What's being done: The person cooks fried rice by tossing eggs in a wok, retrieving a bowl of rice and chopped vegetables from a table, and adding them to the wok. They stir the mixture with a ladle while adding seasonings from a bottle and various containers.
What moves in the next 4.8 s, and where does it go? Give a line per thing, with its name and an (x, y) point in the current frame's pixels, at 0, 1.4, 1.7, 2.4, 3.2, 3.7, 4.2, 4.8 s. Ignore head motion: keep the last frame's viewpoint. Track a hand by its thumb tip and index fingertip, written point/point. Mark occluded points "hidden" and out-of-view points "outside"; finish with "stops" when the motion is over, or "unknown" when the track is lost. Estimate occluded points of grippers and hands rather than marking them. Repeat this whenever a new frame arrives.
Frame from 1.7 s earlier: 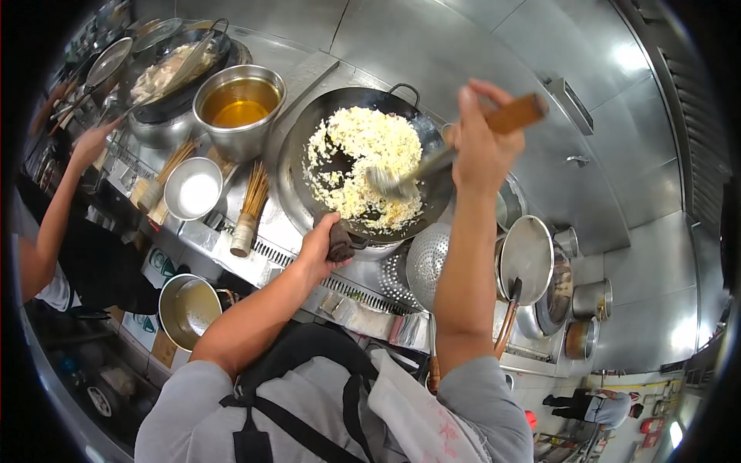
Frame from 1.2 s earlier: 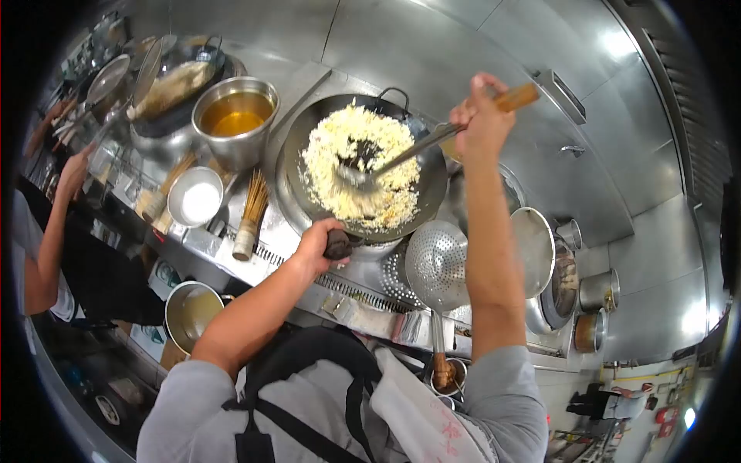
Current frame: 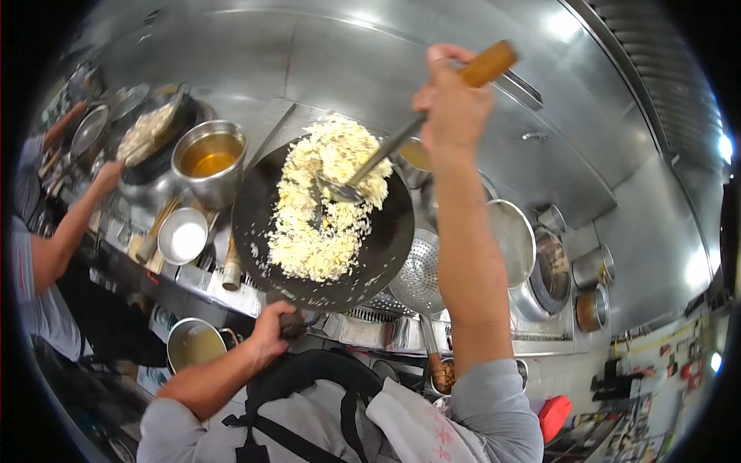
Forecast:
black wok: (323, 223) (336, 188) (333, 202) (332, 198) (332, 198) (332, 194) (328, 199) (324, 222)
steel ladle with wooden handle: (396, 139) (355, 261) (351, 267) (351, 267) (351, 267) (351, 267) (351, 267) (388, 232)
dark folded cloth: (292, 324) (313, 262) (304, 291) (303, 291) (303, 290) (311, 290) (310, 290) (306, 318)
egg fried rice: (328, 199) (334, 193) (331, 205) (327, 203) (327, 203) (331, 203) (333, 201) (323, 222)
left hand: (293, 291)/(298, 291) (312, 247)/(317, 249) (302, 271)/(308, 272) (303, 273)/(310, 274) (302, 274)/(308, 275) (309, 274)/(315, 275) (309, 273)/(312, 275) (307, 287)/(316, 282)
right hand: (422, 56)/(433, 56) (365, 326)/(380, 316) (347, 365)/(351, 363) (356, 353)/(353, 353) (355, 353)/(353, 354) (297, 323)/(295, 316) (289, 319)/(288, 303) (437, 235)/(440, 221)

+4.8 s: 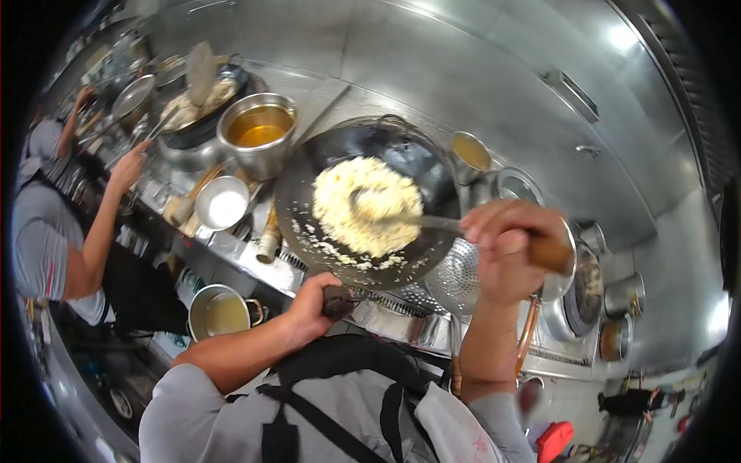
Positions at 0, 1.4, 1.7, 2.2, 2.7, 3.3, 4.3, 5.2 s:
black wok: (367, 205) (386, 179) stops
steel ladle with wooden handle: (438, 223) (481, 77) (393, 204) (390, 245) stops
dark folded cloth: (336, 301) (348, 242) (338, 241) (240, 411) (171, 436) outside (218, 424) (196, 419)
small steel bowl: outside outside outside outside outside outside (241, 279) (148, 328)
egg fried rice: (367, 205) (378, 181) (384, 178) stops
chopped green vegetables: outside outside outside outside outside outside (269, 241) (383, 171)
left hand: (342, 270)/(352, 265) (349, 228)/(352, 230) (341, 222)/(345, 230) (241, 411)/(245, 396) (173, 438)/(156, 424) outside (233, 429)/(183, 402) (213, 427)/(168, 396)
right hand: (493, 233)/(496, 219) outside (403, 202)/(410, 202) (336, 385)/(339, 382) (317, 435)/(318, 429) (221, 413)/(223, 410) (265, 302)/(264, 293) (197, 346)/(193, 333)

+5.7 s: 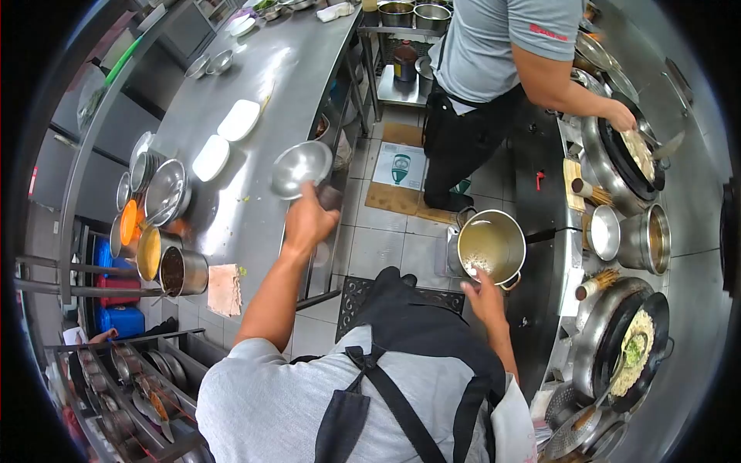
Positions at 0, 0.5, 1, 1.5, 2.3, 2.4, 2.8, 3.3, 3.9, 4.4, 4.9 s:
dark folded cloth: (459, 286) (423, 255) hidden hidden (469, 325) (467, 319) (514, 326) (591, 341) (610, 343) (612, 336) (603, 337)
squeeze bottle of dark sauce: hidden hidden (326, 449) (326, 449) outside outside (612, 400) (602, 448) outside outside outside
left hand: (332, 213)/(311, 183) (425, 263)/(430, 248) (434, 309)/(443, 295) (455, 354)/(461, 345) (467, 336)/(474, 325) (468, 330)/(475, 316) (514, 333)/(522, 315) (598, 344)/(591, 347) (627, 345)/(617, 348) (620, 342)/(616, 343) (616, 341)/(612, 342)
right hand: (464, 286)/(474, 265) (453, 375)/(463, 374) outside outside outside outside (622, 395)/(624, 396) (612, 441)/(608, 447) outside outside outside

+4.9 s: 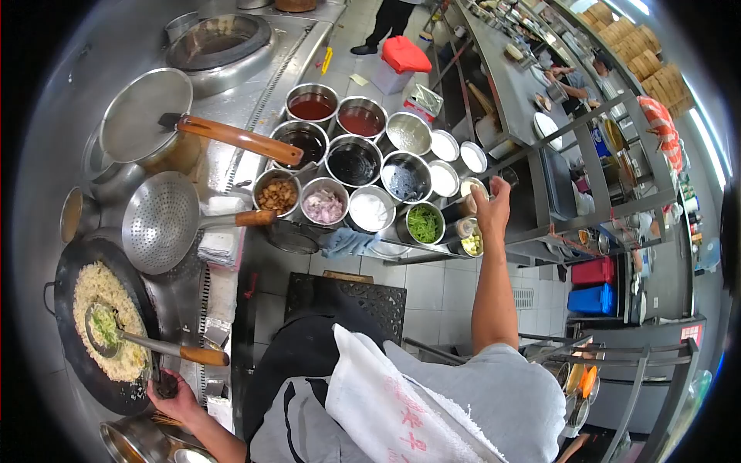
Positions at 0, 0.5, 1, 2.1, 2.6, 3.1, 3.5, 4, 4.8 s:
black wok: (106, 325) (105, 331) (99, 334) (97, 360) (97, 383) (94, 373) stops
steel ladle with wooden handle: (148, 343) (148, 343) (148, 343) (148, 343) (69, 325) (65, 316) (60, 330) (54, 324) (32, 283)
dark folded cloth: (166, 384) (172, 380) (177, 377) (165, 367) (158, 381) (147, 352) stops
egg fried rice: (109, 321) (110, 327) (110, 332) (109, 335) (104, 347) (102, 346) (97, 346) (99, 365) (104, 339)
chopped green vegetables: (104, 325) (104, 325) (104, 325) (104, 325) (103, 326) (93, 314) hidden hidden hidden
left hand: (148, 380)/(149, 372) (154, 380)/(156, 374) (164, 378)/(165, 370) (150, 371)/(152, 367) (165, 375)/(139, 380) (165, 355)/(130, 347) stops
right hand: (470, 190)/(491, 181) (280, 284)/(281, 271) (257, 282)/(260, 282) (207, 344)/(176, 329) unknown

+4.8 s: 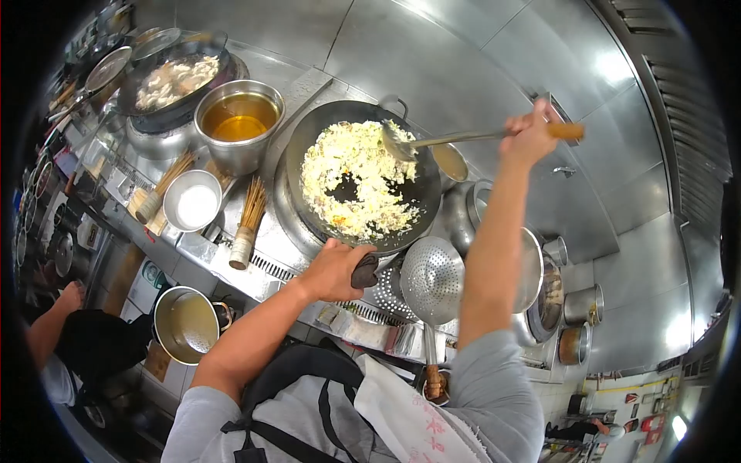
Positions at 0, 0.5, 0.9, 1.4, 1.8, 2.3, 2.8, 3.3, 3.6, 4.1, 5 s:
steel ladle with wooden handle: (463, 138) (398, 154) (411, 171) (402, 166) (458, 144) (399, 160) (420, 198) (390, 161) (445, 157) (423, 123) (428, 191)
egg fried rice: (359, 179) (363, 186) (367, 199) (368, 193) (359, 183) (358, 189) (367, 199) (361, 188) stops
right hand: (510, 102)/(514, 103) (430, 86)/(434, 86) (431, 111)/(437, 106) (435, 122)/(443, 119) (514, 108)/(517, 111) (427, 100)/(434, 98) (474, 121)/(475, 120) (417, 116)/(426, 111) (494, 115)/(498, 114) (468, 85)/(473, 85) (447, 126)/(451, 121)

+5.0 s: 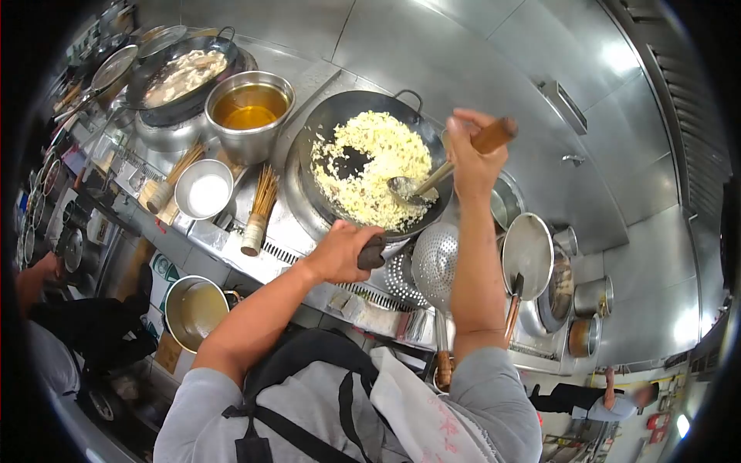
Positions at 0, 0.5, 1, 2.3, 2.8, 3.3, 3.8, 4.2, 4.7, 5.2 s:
steel ladle with wooden handle: (438, 175) (432, 132) (438, 175) (422, 154) (397, 153) (439, 135) (425, 153) (432, 136) (472, 134) (430, 157)
dark folded cloth: (370, 252) (371, 253) (372, 252) (373, 254) (373, 254) (372, 254) (371, 254) (332, 253) (347, 236) (341, 255)
egg fried rice: (374, 170) (374, 170) (373, 173) (371, 176) (372, 175) (368, 168) (369, 174) (380, 170) (372, 166) (387, 180)
left hand: (364, 273)/(381, 232) (365, 274)/(382, 231) (366, 273)/(382, 232) (366, 273)/(382, 232) (368, 274)/(384, 232) (367, 271)/(383, 229) (366, 276)/(380, 234) (328, 226)/(340, 239) (350, 212)/(352, 218) (338, 241)/(343, 243)
right hand: (455, 108)/(459, 104) (465, 59)/(470, 60) (459, 95)/(462, 94) (446, 82)/(453, 82) (438, 98)/(444, 95) (506, 100)/(509, 102) (447, 91)/(455, 89) (468, 80)/(474, 79) (531, 98)/(533, 99) (476, 94)/(485, 94)

